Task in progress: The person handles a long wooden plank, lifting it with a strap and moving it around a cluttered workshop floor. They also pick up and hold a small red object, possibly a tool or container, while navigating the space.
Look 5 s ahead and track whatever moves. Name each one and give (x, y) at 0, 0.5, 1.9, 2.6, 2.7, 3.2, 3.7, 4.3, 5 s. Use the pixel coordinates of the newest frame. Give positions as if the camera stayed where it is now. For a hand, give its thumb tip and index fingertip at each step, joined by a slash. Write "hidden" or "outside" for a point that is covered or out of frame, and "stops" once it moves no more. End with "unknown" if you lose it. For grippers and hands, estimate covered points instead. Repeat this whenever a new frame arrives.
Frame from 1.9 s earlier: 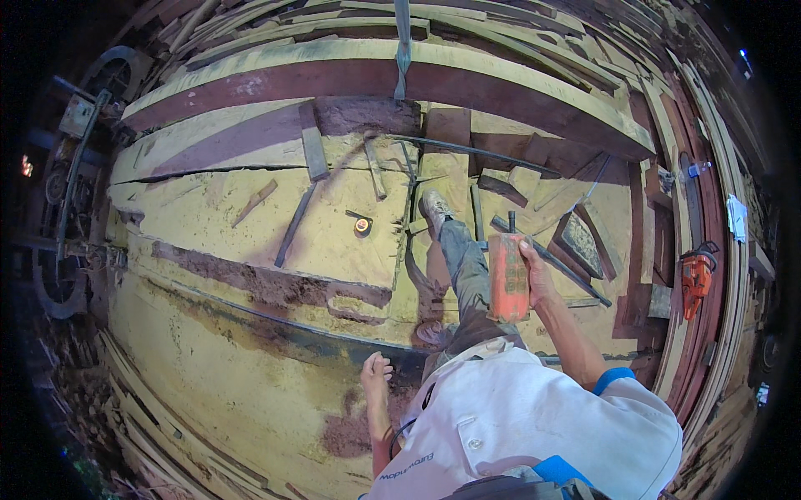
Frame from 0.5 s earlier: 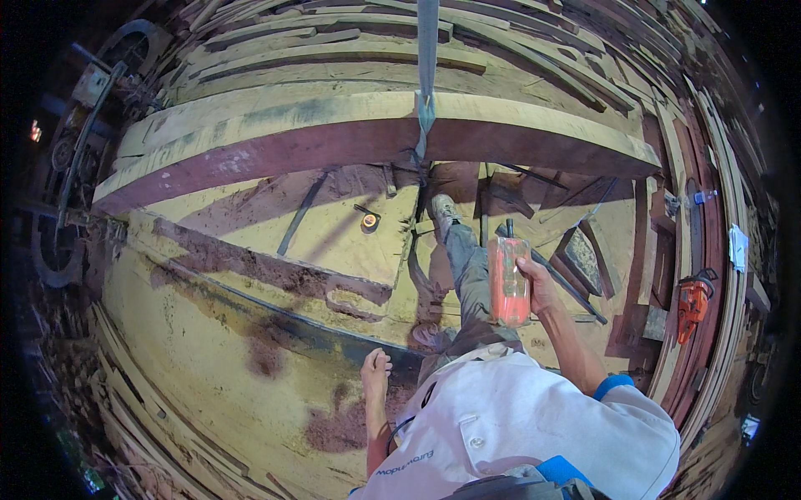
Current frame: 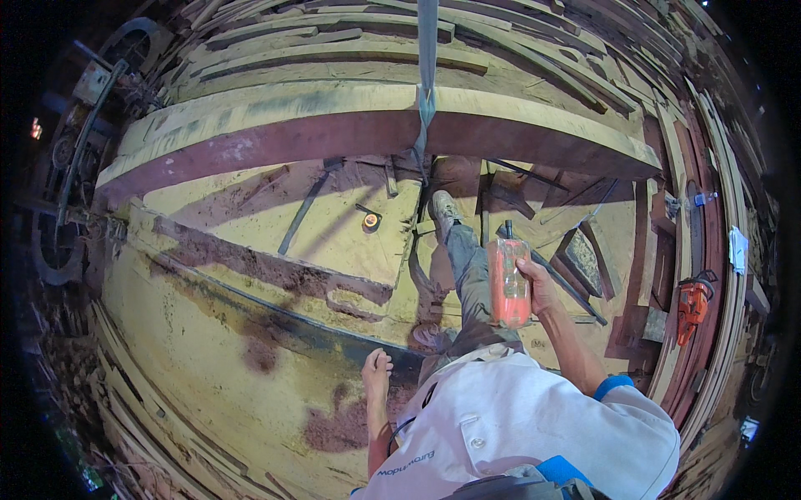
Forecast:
long wooden beam: (407, 120) (407, 120) (407, 120) (407, 120) (407, 120) (407, 120) (425, 139) (414, 119) (419, 102)
pale green lifting strap: (425, 100) (425, 100) (425, 100) (425, 100) (425, 100) (425, 100) (405, 98) (432, 86) (429, 80)
red plastic-wrapped remote control: (508, 282) (509, 287) (515, 293) (572, 215) (588, 204) (581, 140) (511, 94) (515, 100) (504, 34)
left hand: (383, 354)/(381, 350) (384, 356)/(381, 352) (389, 349)/(388, 346) (432, 273)/(422, 274) (457, 242)/(444, 241) (469, 89)/(450, 84) (419, 82)/(402, 81) (443, 84)/(429, 89) (462, 90)/(446, 90)
right hand: (520, 261)/(506, 255) (518, 265)/(505, 259) (523, 271)/(510, 257) (575, 199)/(562, 195) (592, 190)/(580, 188) (583, 128)/(574, 130) (516, 86)/(511, 90) (519, 90)/(515, 97) (491, 30)/(491, 35)

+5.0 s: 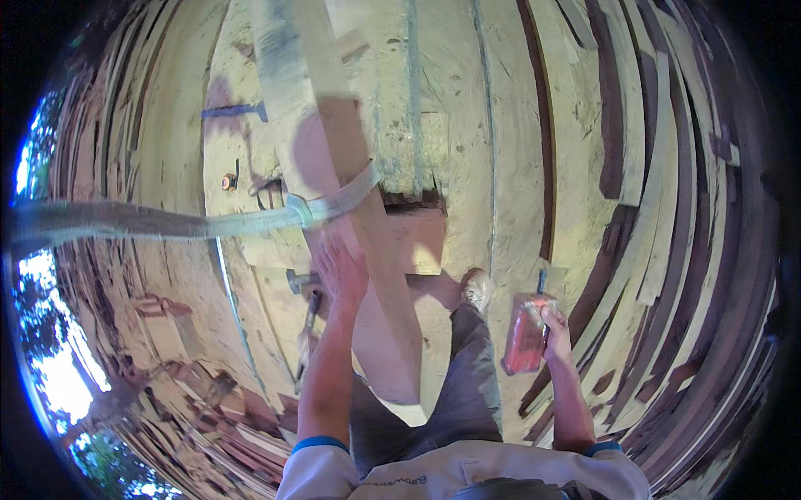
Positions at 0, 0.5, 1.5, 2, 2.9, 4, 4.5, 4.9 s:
long wooden beam: (332, 187) (340, 211) (318, 247) stops
red plastic-wrapped remote control: (528, 334) (530, 355) (510, 473) (504, 470) (531, 485) (529, 486) (545, 433) (545, 358)
left hand: (358, 253)/(333, 231) (373, 330)/(356, 317) (535, 437)/(529, 431) (502, 447)/(500, 440) (487, 443)/(487, 435) (494, 439)/(496, 434) (479, 430)/(477, 423) (485, 419)/(477, 412)
right hand: (543, 308)/(535, 302) (535, 326)/(524, 322) (486, 476)/(481, 458) (473, 481)/(471, 460) (513, 489)/(506, 471) (507, 490)/(503, 469) (540, 421)/(523, 409) (560, 381)/(524, 325)

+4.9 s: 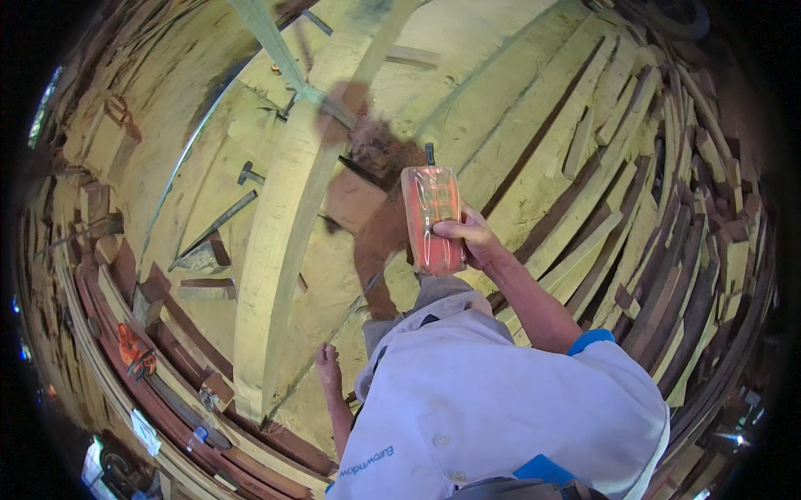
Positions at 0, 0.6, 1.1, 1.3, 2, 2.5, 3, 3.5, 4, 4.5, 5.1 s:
long wooden beam: (313, 135) (313, 135) (313, 135) (313, 135) (313, 135) (313, 135) (313, 135) (313, 135) (313, 135) (358, 104) (400, 92)
red plastic-wrapped remote control: (434, 220) (416, 209) (407, 223) (406, 226) (413, 224) (437, 223) (438, 227) (435, 230) (456, 233) (492, 261) (495, 270)
left hand: (331, 349)/(326, 344) (360, 364)/(350, 360) (353, 359)/(344, 354) (352, 359)/(343, 355) (361, 358)/(351, 354) (362, 357)/(352, 353) (361, 356)/(351, 352) (356, 354)/(346, 351) (337, 330)/(322, 326) (334, 300)/(302, 287) (330, 263)/(306, 241)
right hand: (439, 228)/(431, 204) (413, 219)/(409, 192) (403, 234)/(401, 196) (400, 238)/(400, 201) (425, 211)/(412, 200) (447, 211)/(435, 204) (451, 213)/(437, 210) (447, 216)/(434, 209) (466, 221)/(457, 213) (501, 249)/(494, 241) (503, 259)/(499, 254)

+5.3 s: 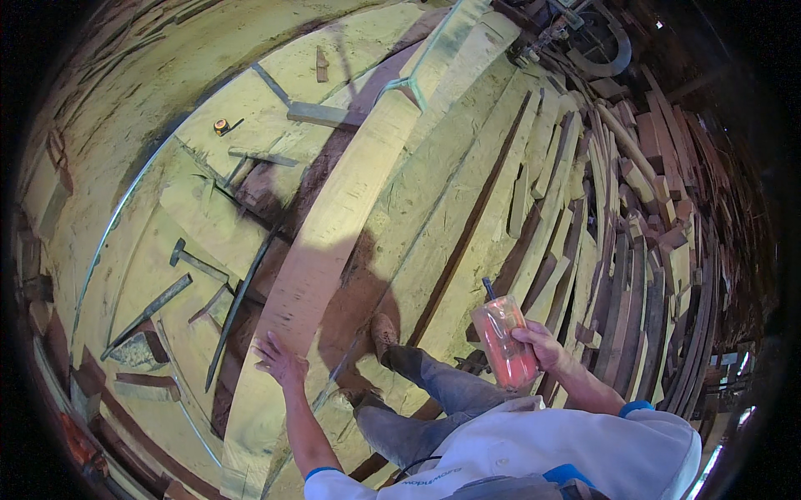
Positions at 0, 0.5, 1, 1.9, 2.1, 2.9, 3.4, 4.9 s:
long wooden beam: (372, 156) (380, 136) (384, 139) (389, 136) (398, 132) (403, 115) (424, 101) (463, 59)
red plastic-wrapped remote control: (506, 343) (499, 323) (505, 326) (509, 339) (513, 338) (517, 330) (515, 314) (518, 247)
left hand: (298, 360)/(268, 335) (289, 359)/(260, 331) (286, 360)/(254, 328) (290, 322)/(261, 296) (295, 307)/(265, 281) (297, 264)/(266, 237) (296, 249)/(267, 223) (284, 261)/(264, 226)
right hand: (517, 332)/(502, 327) (512, 316)/(494, 307) (517, 298)/(497, 303) (517, 302)/(501, 305) (522, 304)/(504, 308) (525, 310)/(509, 313) (524, 311)/(510, 306) (523, 240)/(515, 237)

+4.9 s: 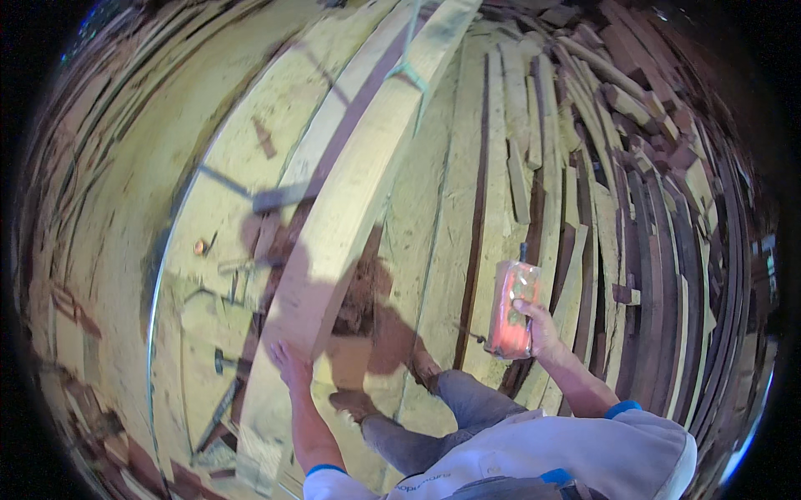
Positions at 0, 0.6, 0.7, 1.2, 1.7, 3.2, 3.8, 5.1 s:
long wooden beam: (372, 150) (360, 190) (361, 191) (360, 200) (362, 208) (346, 230) (341, 220) (355, 193)
red plastic-wrapped remote control: (514, 310) (446, 369) (442, 371) (420, 366) (416, 366) (371, 355) (351, 353) (331, 362)
left hand: (310, 362)/(280, 341) (257, 385)/(250, 385) (255, 393)/(254, 396) (254, 393)/(255, 400) (254, 395)/(255, 398) (244, 388)/(247, 392) (236, 379)/(238, 382) (247, 391)/(251, 394)
right hand: (517, 305)/(510, 296) (451, 367)/(447, 352) (446, 369)/(442, 353) (415, 366)/(423, 349) (408, 373)/(418, 352) (363, 362)/(378, 342) (343, 360)/(357, 342) (325, 372)/(337, 349)

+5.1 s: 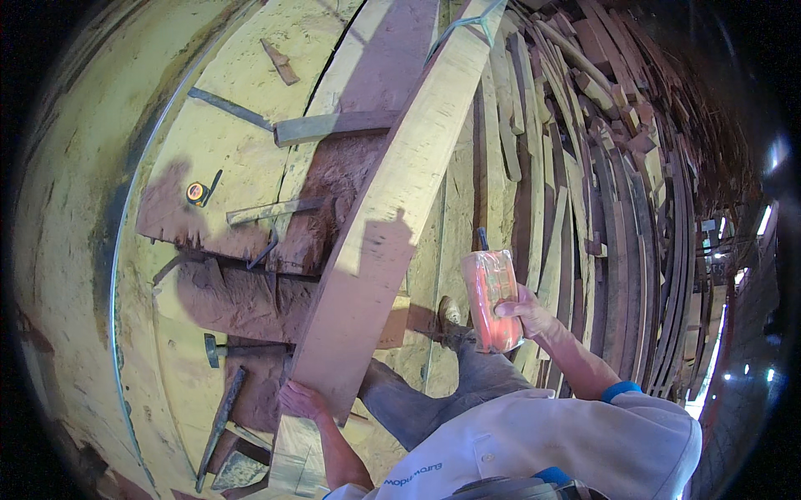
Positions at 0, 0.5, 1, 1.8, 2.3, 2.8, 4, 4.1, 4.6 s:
long wooden beam: (425, 131) (414, 123) (388, 103) (377, 72) (370, 63) (355, 54) (383, 70) (391, 68) (405, 72)
red plastic-wrapped remote control: (493, 300) (516, 310) (556, 295) (586, 267) (584, 259) (580, 247) (576, 260) (578, 258) (584, 268)
left hand: (291, 382)/(291, 384) (304, 391)/(300, 393) (345, 372)/(319, 376) (377, 305)/(351, 285) (379, 307)/(352, 288) (372, 310)/(344, 292) (386, 310)/(359, 290) (387, 302)/(360, 279) (387, 284)/(354, 257)
right hand: (498, 311)/(487, 288) (523, 321)/(510, 298) (568, 286)/(546, 282) (592, 247)/(582, 248) (591, 245)/(580, 240) (589, 233)/(579, 229) (583, 243)/(574, 239) (585, 243)/(576, 239) (590, 254)/(583, 250)

